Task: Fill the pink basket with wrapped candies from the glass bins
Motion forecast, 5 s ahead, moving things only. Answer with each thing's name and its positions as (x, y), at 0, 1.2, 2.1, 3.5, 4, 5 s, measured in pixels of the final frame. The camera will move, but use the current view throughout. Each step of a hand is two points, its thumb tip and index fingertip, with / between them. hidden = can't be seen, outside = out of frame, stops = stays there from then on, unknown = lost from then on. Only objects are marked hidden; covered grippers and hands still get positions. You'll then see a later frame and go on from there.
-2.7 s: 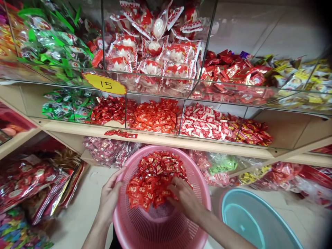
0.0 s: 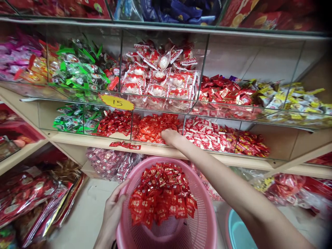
right hand: (168, 139)/(164, 139) (174, 190)/(170, 188) (185, 198)/(178, 182) (161, 138)/(165, 136) (192, 190)/(194, 189) (185, 219)/(186, 216)

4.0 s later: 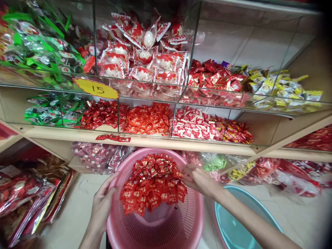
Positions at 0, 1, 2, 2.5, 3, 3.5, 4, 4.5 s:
right hand: (182, 178)/(184, 177) (175, 205)/(176, 202) (152, 169)/(157, 165) (133, 124)/(133, 121) (135, 124)/(133, 119) (159, 196)/(157, 189) (155, 196)/(155, 191) (142, 148)/(144, 145)

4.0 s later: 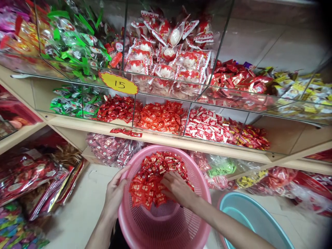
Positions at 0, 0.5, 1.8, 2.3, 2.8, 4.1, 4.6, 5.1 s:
right hand: (163, 191)/(163, 187) (156, 143)/(156, 141) (159, 184)/(160, 178) (134, 188)/(137, 179) (153, 124)/(145, 120) (181, 196)/(177, 187) (153, 185)/(155, 178) (144, 181)/(150, 175)

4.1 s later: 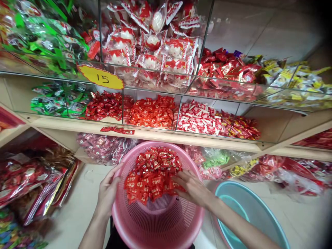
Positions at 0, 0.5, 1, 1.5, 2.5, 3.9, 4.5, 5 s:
pink plastic basket: (158, 199) (159, 198) (159, 195) (159, 189) (158, 198) (159, 196) (158, 191) (159, 192)
right hand: (175, 190)/(171, 181) (147, 181)/(149, 175) (137, 178)/(143, 172) (134, 120)/(139, 118) (182, 178)/(185, 182) (164, 176)/(161, 167) (149, 112)/(151, 110) (143, 110)/(149, 112)

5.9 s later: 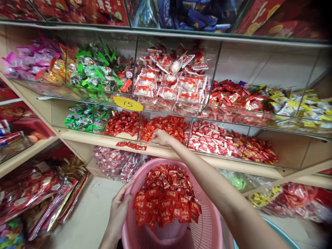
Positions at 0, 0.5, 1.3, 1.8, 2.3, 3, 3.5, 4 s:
red-orange wrapped candy: hidden (167, 152) (161, 192) hidden hidden hidden hidden hidden
right hand: (152, 142)/(153, 143) (168, 148)/(165, 149) (159, 198)/(157, 188) (154, 203)/(153, 195) (158, 147)/(158, 144) (158, 142)/(162, 140) (160, 141)/(163, 141) (194, 191)/(194, 188)

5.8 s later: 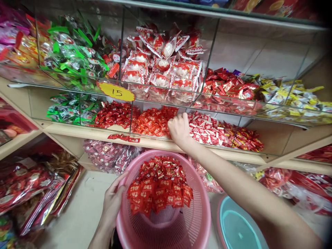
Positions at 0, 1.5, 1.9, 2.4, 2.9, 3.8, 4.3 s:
right hand: (168, 125)/(165, 129) (143, 175)/(145, 182) (157, 177)/(159, 183) (169, 187)/(170, 192) (165, 184)/(166, 192) (165, 135)/(163, 130) unknown

